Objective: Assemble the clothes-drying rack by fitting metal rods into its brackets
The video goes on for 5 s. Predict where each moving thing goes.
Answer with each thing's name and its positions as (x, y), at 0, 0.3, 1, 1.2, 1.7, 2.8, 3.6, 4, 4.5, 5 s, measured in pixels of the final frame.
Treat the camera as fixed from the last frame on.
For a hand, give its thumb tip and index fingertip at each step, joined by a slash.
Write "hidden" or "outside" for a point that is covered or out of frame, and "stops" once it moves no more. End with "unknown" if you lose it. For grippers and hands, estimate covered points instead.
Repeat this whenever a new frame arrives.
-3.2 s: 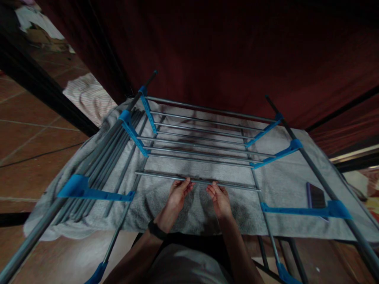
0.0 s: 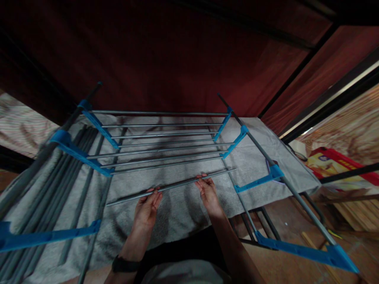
grey metal rod: (179, 185) (180, 185) (185, 187) (186, 185) (186, 185) (189, 191) (188, 191) (190, 186) (173, 185) (181, 181)
left hand: (159, 190)/(151, 190) (165, 190)/(158, 191) (177, 183)/(174, 191) (175, 182)/(175, 192) (178, 186)/(179, 199) (183, 203)/(190, 197) (179, 201)/(187, 197) (175, 197)/(185, 192) (148, 193)/(156, 189) (137, 192)/(141, 189)
right hand: (199, 179)/(204, 177) (198, 180)/(204, 179) (203, 183)/(206, 181) (204, 181)/(207, 183) (206, 183)/(208, 181) (207, 184)/(210, 181) (208, 181)/(211, 184) (216, 178)/(218, 178) (221, 172)/(224, 174) (232, 167)/(233, 172)

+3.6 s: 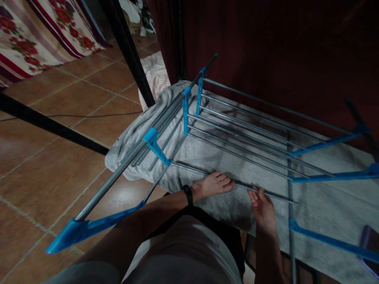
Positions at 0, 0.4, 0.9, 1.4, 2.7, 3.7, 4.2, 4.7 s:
grey metal rod: (233, 182) (238, 179) (225, 169) (234, 170) (234, 168) (230, 170) (233, 172) (228, 163)
left hand: (224, 185)/(231, 187) (223, 179)/(232, 182) (205, 161)/(210, 162) (198, 156)/(200, 155) (194, 149)/(189, 147) (213, 162)/(205, 164) (219, 168)/(215, 165) (230, 164)/(226, 162)
right hand: (260, 188)/(260, 193) (270, 191)/(272, 193) (284, 191)/(283, 195) (303, 195)/(299, 200) (298, 195)/(299, 204) (264, 185)/(270, 190) (258, 182)/(263, 189) (264, 182)/(265, 188)

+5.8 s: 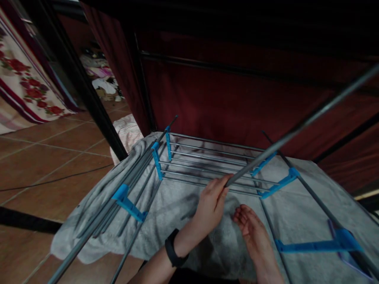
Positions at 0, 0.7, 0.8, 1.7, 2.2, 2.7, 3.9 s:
grey metal rod: (252, 166) (219, 190) (224, 189) (222, 180) (221, 179) (213, 172) (222, 163)
left hand: (226, 189)/(234, 178) (213, 192)/(223, 188) (213, 191)/(222, 187) (216, 184)/(221, 181) (216, 181)/(223, 179) (222, 174)/(228, 175) (225, 169)/(226, 169)
right hand: (243, 208)/(242, 208) (264, 186)/(264, 187) (263, 183)/(263, 184) (263, 174)/(266, 179) (264, 173)/(267, 177) (257, 178)/(257, 179) (233, 171)/(229, 165)

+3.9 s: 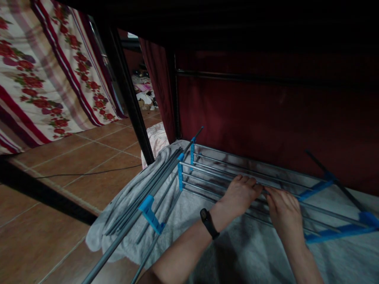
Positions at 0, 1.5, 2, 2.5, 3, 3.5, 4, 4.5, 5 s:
grey metal rod: (252, 184) (251, 184) (252, 185) (253, 186) (252, 187) (252, 187) (252, 186) (251, 185) (256, 165)
left hand: (257, 193)/(258, 192) (251, 191)/(257, 190) (192, 179)/(192, 179) (182, 164)/(183, 161) stops
right hand: (267, 197)/(262, 188) (264, 195)/(258, 187) (261, 195)/(258, 187) (259, 193)/(254, 186) (260, 193)/(253, 187) (261, 192)/(255, 190) (261, 190)/(254, 191) (316, 213)/(315, 200) outside/(370, 231)

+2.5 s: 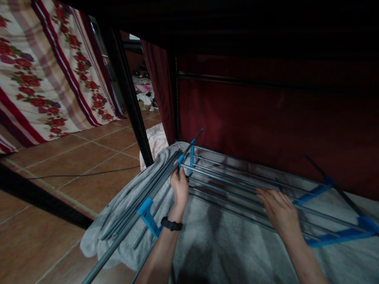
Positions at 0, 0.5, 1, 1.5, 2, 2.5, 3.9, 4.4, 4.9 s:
grey metal rod: (253, 190) (252, 191) (252, 191) (252, 190) (251, 189) (257, 169) stops
metal drying rack with blue brackets: (237, 205) (237, 206) (238, 205) (239, 205) (238, 203) (235, 201) (245, 188) (242, 187) (245, 187)
left hand: (182, 166)/(182, 163) (181, 166)/(183, 165) (181, 166)/(183, 165) (181, 167)/(184, 164) (182, 166)/(182, 162) (183, 166)/(183, 163) (199, 156)/(198, 153) (196, 157)/(195, 156) (200, 161)/(196, 159)
right hand: (259, 197)/(254, 190) (260, 197)/(253, 190) (261, 196)/(255, 194) (261, 193)/(254, 195) (316, 218)/(315, 204) outside/(369, 236) (369, 206)/(358, 207) (371, 209)/(357, 207) (353, 206)/(351, 198)

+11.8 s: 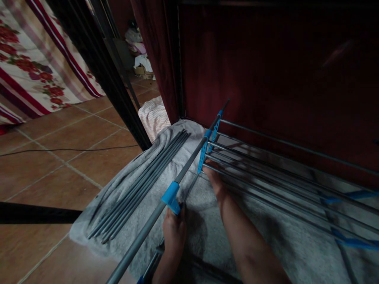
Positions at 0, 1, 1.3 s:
left hand: (183, 207)/(181, 206) (182, 205)/(180, 200) (185, 230)/(186, 220)
right hand: (201, 162)/(201, 166) (212, 181)/(208, 173) (235, 229)/(226, 218)

